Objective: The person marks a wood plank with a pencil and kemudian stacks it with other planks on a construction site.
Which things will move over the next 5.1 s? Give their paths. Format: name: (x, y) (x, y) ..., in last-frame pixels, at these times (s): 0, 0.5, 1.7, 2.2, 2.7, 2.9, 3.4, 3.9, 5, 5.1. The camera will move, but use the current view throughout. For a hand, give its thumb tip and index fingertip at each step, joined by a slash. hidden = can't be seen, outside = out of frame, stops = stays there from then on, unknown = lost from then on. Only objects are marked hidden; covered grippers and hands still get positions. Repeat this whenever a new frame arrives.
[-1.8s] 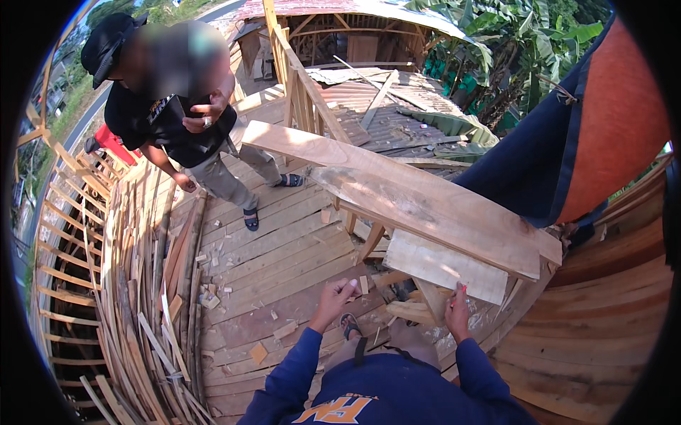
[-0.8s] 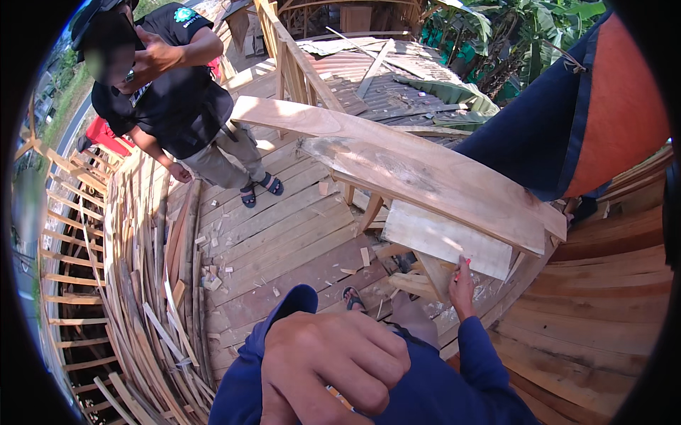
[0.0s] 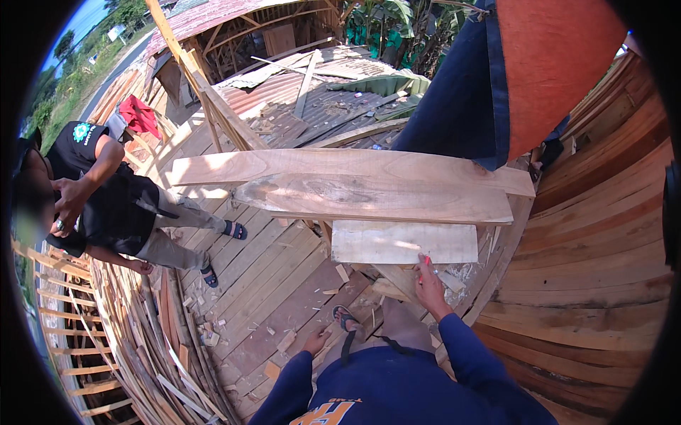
red pencil: (427, 260) (456, 243) (408, 168) (420, 189) (409, 184) (381, 192) (394, 260) (394, 265) (403, 255) (399, 249)
left hand: (331, 330)/(326, 325) (409, 295)/(400, 295) (340, 142)/(329, 133) (312, 308)/(310, 310) (316, 336)/(314, 335) (290, 319)/(289, 317) (311, 335)/(314, 336) (312, 329)/(312, 328) (316, 336)/(317, 335) (318, 334)/(318, 334)
right hand: (421, 279)/(421, 258) (435, 251)/(445, 243) (397, 186)/(398, 158) (406, 207)/(411, 178) (396, 205)/(402, 168) (365, 208)/(366, 174) (388, 263)/(385, 255) (391, 267)/(390, 263) (388, 257)/(389, 247) (386, 255)/(387, 245)

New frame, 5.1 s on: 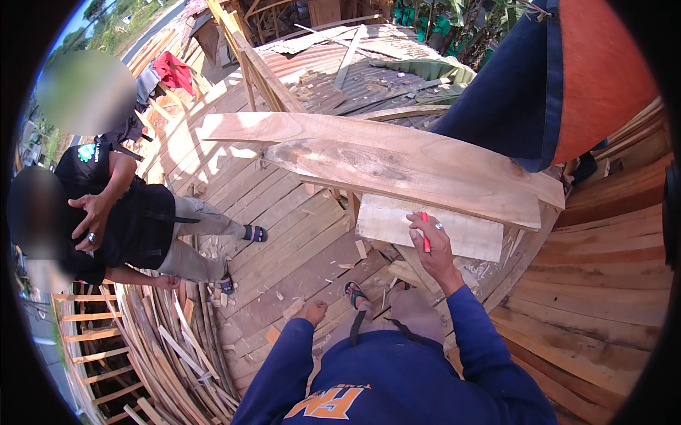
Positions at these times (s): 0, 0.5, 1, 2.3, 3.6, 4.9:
red pencil: (426, 232) (466, 186) (457, 168) (453, 167) (457, 173) (433, 263)
left hand: (327, 307)/(327, 306) (366, 282)/(366, 281) (418, 263)/(405, 267) (440, 292)/(412, 276) (406, 264)/(408, 260) unknown
right hand: (412, 236)/(414, 226) (452, 214)/(460, 175) (451, 212)/(452, 164) (451, 211)/(448, 163) (454, 207)/(451, 159) (422, 260)/(420, 237)

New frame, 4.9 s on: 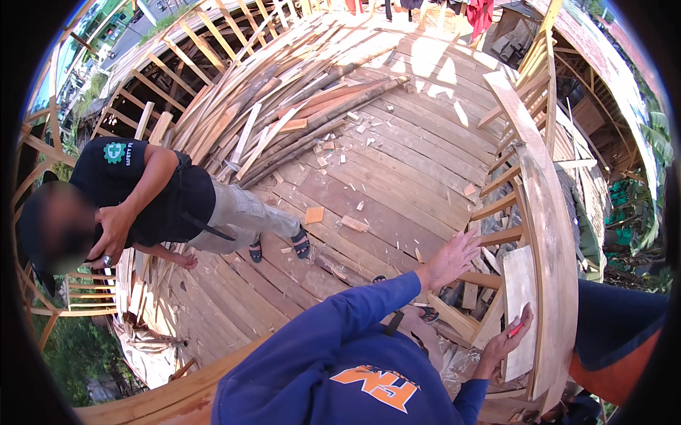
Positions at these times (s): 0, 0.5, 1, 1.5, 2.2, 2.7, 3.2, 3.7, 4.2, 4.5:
red pencil: (517, 329) (503, 326) (508, 337) (506, 340) (503, 344) (512, 336) (520, 334) (514, 333) (512, 336) (509, 337)
right hand: (519, 320)/(531, 308) (505, 318)/(507, 313) (509, 330)/(516, 326) (508, 335)/(515, 333) (504, 336)/(518, 335) (513, 332)/(526, 329) (519, 323)/(531, 323) (507, 330)/(520, 327) (504, 330)/(517, 328) (501, 332)/(515, 327)

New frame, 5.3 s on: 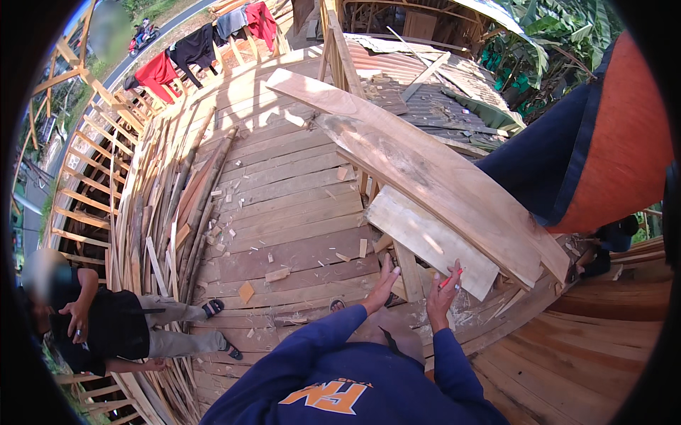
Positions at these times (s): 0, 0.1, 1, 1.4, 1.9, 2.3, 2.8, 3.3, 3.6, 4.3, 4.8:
red pencil: (447, 280) (435, 294) (412, 301) (415, 297) (418, 297) (417, 297) (415, 300) (414, 302) (411, 305) (424, 302) (468, 234)
left hand: (398, 268)/(388, 257) (399, 267)/(390, 254) (384, 301)/(387, 285) unknown
right hand: (436, 277)/(449, 267) (427, 290)/(439, 280) (404, 297)/(415, 290) (407, 297)/(419, 284) (411, 298)/(421, 286) (410, 299)/(417, 289) (410, 302)/(415, 292) (407, 305)/(411, 295) (404, 306)/(410, 295) (414, 301)/(418, 294) (460, 229)/(465, 223)

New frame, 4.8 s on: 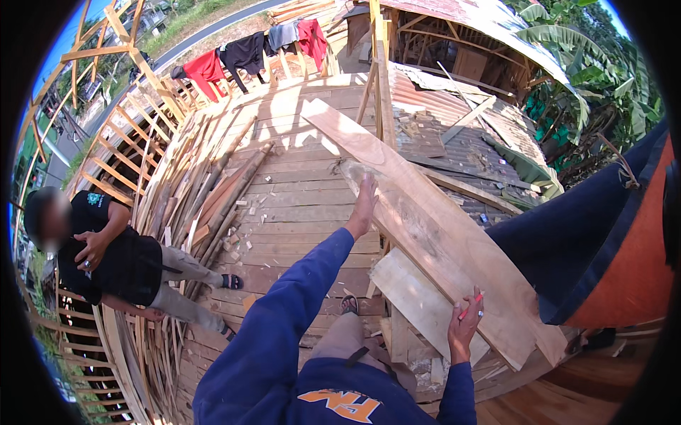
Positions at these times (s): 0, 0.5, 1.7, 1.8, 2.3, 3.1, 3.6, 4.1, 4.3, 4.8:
red pencil: (465, 311) (476, 297) (480, 305) (480, 303) (477, 301) (530, 365) hidden hidden hidden hidden
left hand: (364, 177)/(370, 174) (360, 97)/(360, 103) (379, 104)/(384, 113) (378, 107)/(386, 116) (373, 108)/(380, 120) (437, 260)/(447, 235) (454, 288)/(461, 262) (464, 292)/(467, 266) stops
right hand: (459, 305)/(465, 299) (467, 294)/(476, 288) (468, 298)/(481, 297) (468, 298)/(479, 298) (465, 297)/(474, 294) (525, 364)/(530, 360) (536, 385)/(542, 381) (574, 335)/(576, 334) (573, 331)/(575, 331) (565, 347)/(565, 344)

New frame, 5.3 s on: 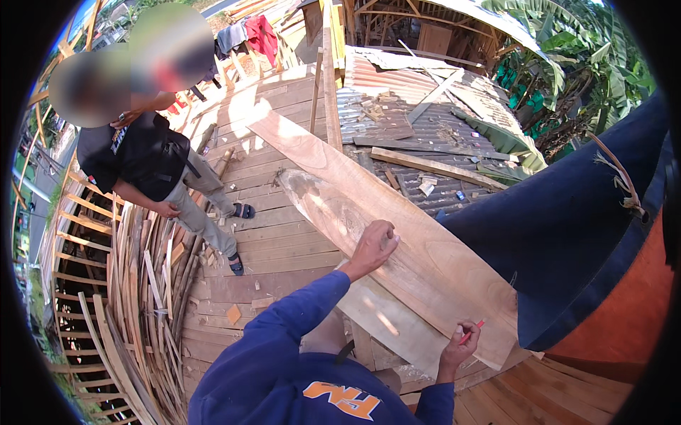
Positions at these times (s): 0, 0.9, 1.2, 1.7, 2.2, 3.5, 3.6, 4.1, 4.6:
red pencil: (470, 334) (462, 257) (449, 289) (428, 301) (358, 367) (589, 416) (582, 418) (367, 374) (575, 372)
left hand: (397, 239)/(391, 234) (394, 185)/(384, 193) (407, 281)/(395, 286) (382, 355)/(389, 345) (355, 368)/(372, 359) (303, 416)/(313, 408) (307, 413)/(318, 406) (342, 379)/(361, 361) (350, 371)/(368, 354)
right hand: (465, 327)/(467, 325) (451, 258)/(454, 263) (437, 291)/(440, 289) (414, 307)/(423, 294) (347, 373)/(352, 368) (579, 418)/(597, 413) (571, 422)/(587, 415) (366, 384)/(368, 374) (559, 378)/(567, 378)

